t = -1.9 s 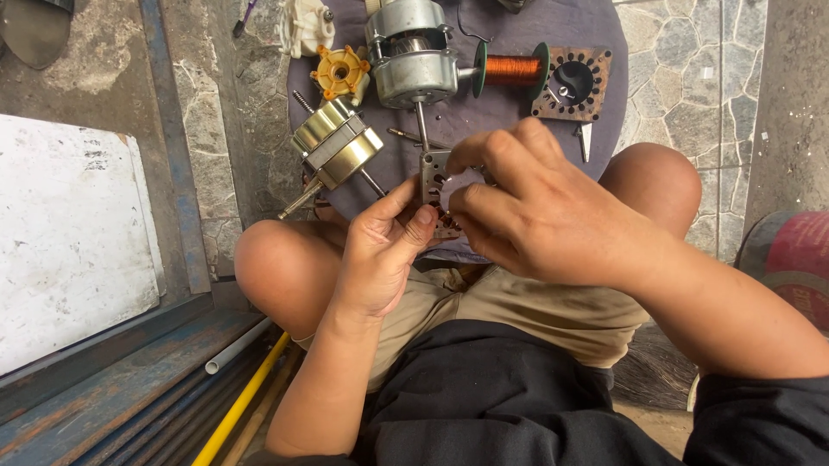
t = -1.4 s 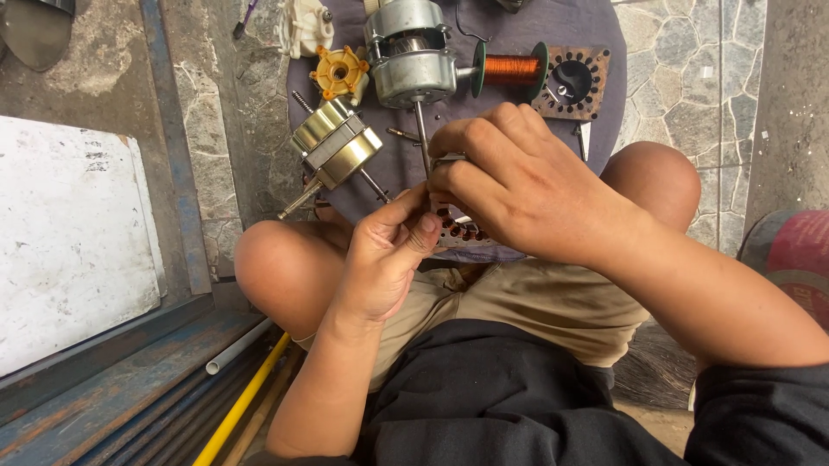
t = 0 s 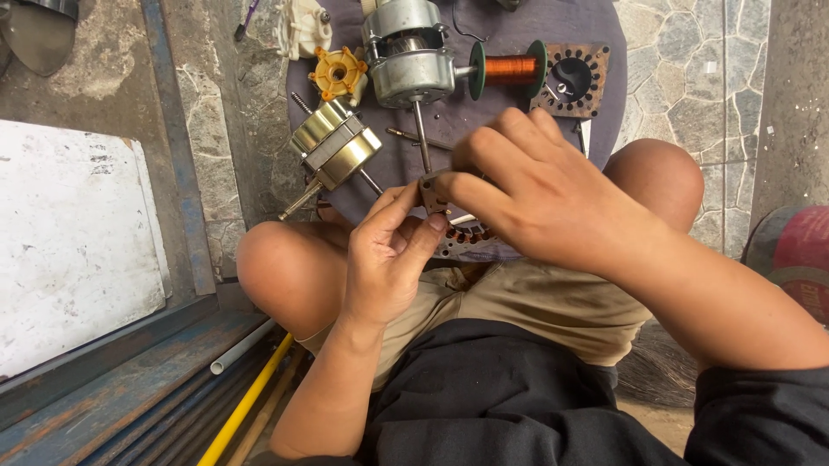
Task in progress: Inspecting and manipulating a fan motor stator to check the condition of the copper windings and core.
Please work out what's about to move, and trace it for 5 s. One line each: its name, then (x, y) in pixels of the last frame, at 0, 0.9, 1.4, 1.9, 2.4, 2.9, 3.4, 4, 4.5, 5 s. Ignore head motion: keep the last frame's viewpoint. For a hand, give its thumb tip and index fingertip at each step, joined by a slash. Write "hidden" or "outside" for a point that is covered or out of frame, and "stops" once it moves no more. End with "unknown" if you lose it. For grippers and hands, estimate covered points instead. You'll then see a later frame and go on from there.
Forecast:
square grey stator with copper windings: (464, 214) (449, 212) (451, 203) (456, 195) (466, 213) (461, 215) (449, 208) (455, 192) (466, 216) (461, 205)
left hand: (439, 220)/(435, 179) (421, 214)/(432, 181) (417, 208)/(426, 168) (425, 208)/(429, 166) (443, 228)/(448, 180) (430, 216)/(437, 187) (417, 211)/(429, 190) (423, 206)/(427, 162) (441, 226)/(449, 186) (436, 213)/(429, 162)
right hand: (469, 173)/(461, 180) (457, 247)/(448, 202) (451, 239)/(443, 204) (465, 221)/(467, 211) (457, 175)/(461, 185) (485, 198)/(459, 197) (449, 248)/(444, 198) (463, 218)/(470, 210) (452, 169)/(453, 177) (437, 160)/(444, 144)

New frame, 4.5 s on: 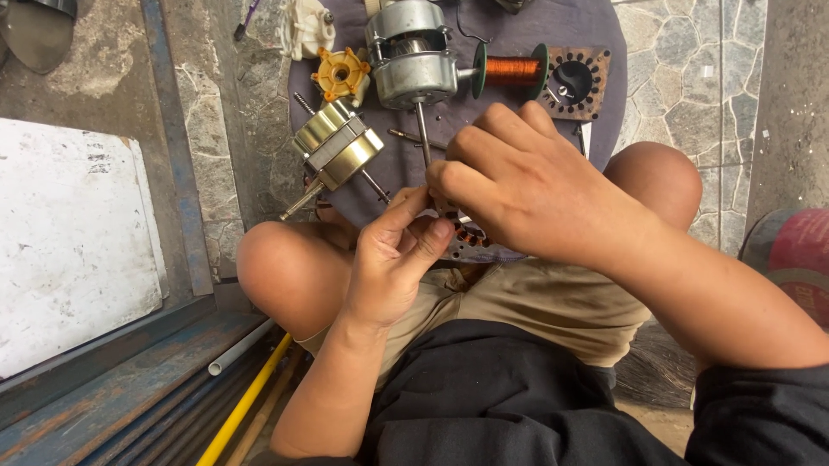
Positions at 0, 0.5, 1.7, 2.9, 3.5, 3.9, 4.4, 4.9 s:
square grey stator with copper windings: (469, 216) (464, 205) (448, 186) (464, 211) (452, 200) (449, 201) (453, 191) (467, 209)
left hand: (443, 226)/(451, 187) (439, 214)/(432, 163) (424, 201)/(416, 150) (437, 220)/(433, 169) (420, 208)/(417, 164) (423, 210)/(419, 159) (427, 208)/(421, 154) (439, 222)/(433, 165)
right hand: (455, 169)/(456, 177) (441, 161)/(446, 145) (466, 195)/(477, 186) (440, 176)/(441, 165) (471, 205)/(455, 196) (461, 234)/(457, 196) (457, 211)/(464, 202) (458, 160)/(481, 184)

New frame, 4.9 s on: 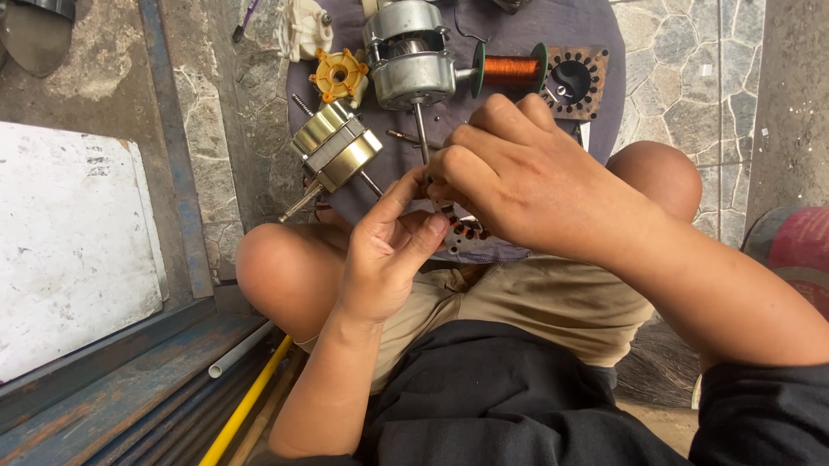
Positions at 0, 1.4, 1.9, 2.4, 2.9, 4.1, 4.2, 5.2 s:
square grey stator with copper windings: (466, 210) (455, 192) (458, 202) (461, 209) (457, 204) (448, 191) (452, 194) (454, 207)
left hand: (438, 223)/(433, 166) (428, 209)/(424, 159) (442, 221)/(428, 158) (438, 220)/(435, 166) (433, 208)/(433, 171) (426, 212)/(412, 155) (435, 218)/(420, 160) (434, 218)/(421, 175)
right hand: (457, 161)/(480, 185) (466, 187)/(475, 181) (446, 197)/(463, 200) (439, 162)/(440, 169) (450, 159)/(460, 169) (455, 200)/(459, 186) (447, 209)/(462, 205) (457, 183)/(466, 190)

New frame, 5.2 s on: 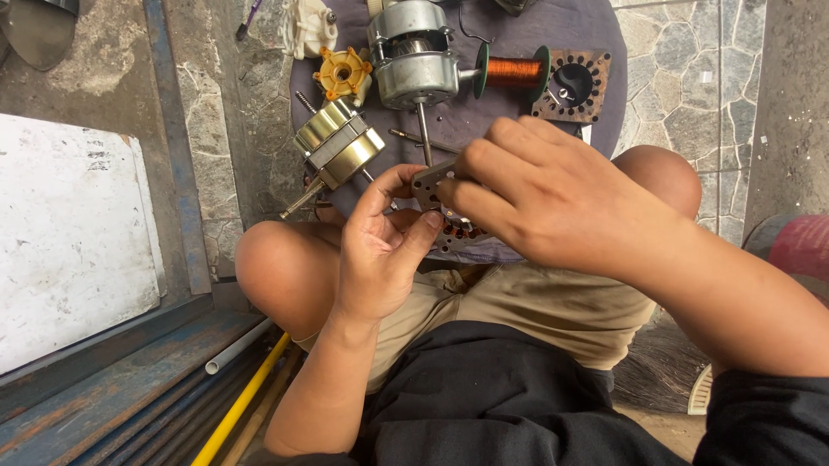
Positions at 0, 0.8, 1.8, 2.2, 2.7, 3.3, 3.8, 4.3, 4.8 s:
square grey stator with copper windings: (457, 206) (448, 187) (456, 193) (463, 203) (463, 203) (466, 205) (463, 206) (449, 198) (451, 197)
left hand: (436, 217)/(424, 173) (423, 209)/(417, 159) (436, 213)/(422, 154) (440, 218)/(432, 156) (453, 227)/(439, 164) (451, 219)/(437, 164) (455, 224)/(441, 169) (424, 209)/(418, 156) (430, 213)/(421, 157)
right hand: (461, 181)/(469, 189) (464, 232)/(439, 182) (448, 187)/(453, 184) (447, 163)/(450, 166) (445, 169)/(463, 175) (452, 168)/(469, 176) (454, 186)/(470, 190) (452, 204)/(453, 192) (472, 223)/(463, 191)

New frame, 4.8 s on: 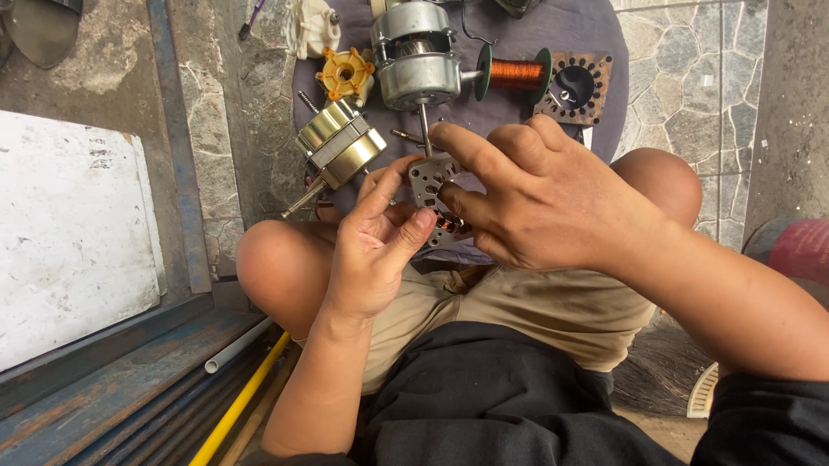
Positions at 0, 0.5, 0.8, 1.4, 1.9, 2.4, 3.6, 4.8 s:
square grey stator with copper windings: (451, 198) (456, 195) (456, 193) (460, 201) (467, 212) (446, 186) (417, 157) (439, 171)
left hand: (430, 214)/(421, 158) (434, 216)/(424, 156) (434, 214)/(422, 156) (445, 226)/(426, 161) (442, 224)/(431, 174) (421, 203)/(407, 170) (386, 176)/(368, 142) (405, 177)/(394, 136)
right hand: (472, 225)/(463, 192) (462, 197)/(483, 199) (473, 170)/(478, 177) (438, 191)/(433, 178) (448, 168)/(463, 184) (458, 181)/(451, 164) (478, 193)/(480, 170) (476, 179)/(478, 161)

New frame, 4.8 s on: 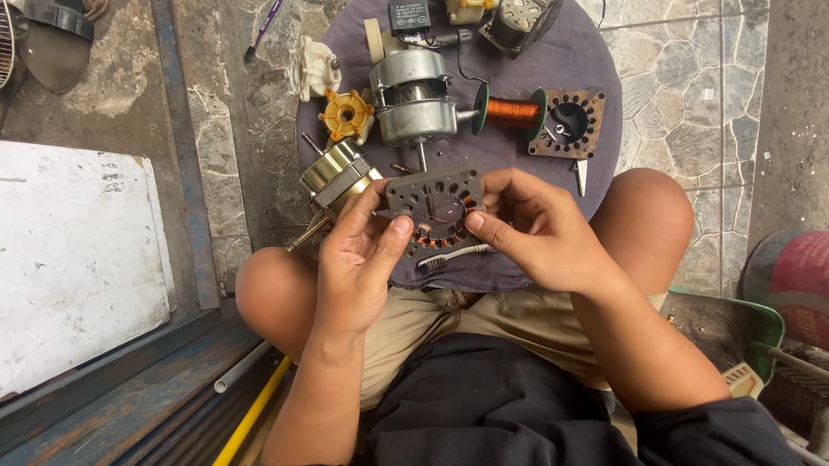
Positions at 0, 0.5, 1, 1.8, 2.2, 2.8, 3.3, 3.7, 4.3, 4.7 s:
square grey stator with copper windings: (437, 212) (440, 214) (440, 208) (465, 245) (469, 256) (470, 251) (459, 240) (458, 237) (455, 232) (456, 225)
left hand: (403, 220)/(393, 179) (411, 230)/(403, 193) (409, 223)/(401, 187) (438, 245)/(447, 212) (441, 262)/(447, 220) (442, 263)/(434, 208) (430, 247)/(424, 207) (427, 245)/(423, 206) (425, 240)/(429, 198) (426, 239)/(419, 194)
right hand: (472, 220)/(474, 202) (479, 221)/(476, 202) (473, 215)/(482, 152) (440, 234)/(453, 221) (431, 227)/(450, 224) (443, 226)/(473, 225) (468, 236)/(482, 242) (466, 245)/(462, 235) (457, 280)/(450, 229) (465, 237)/(477, 216)

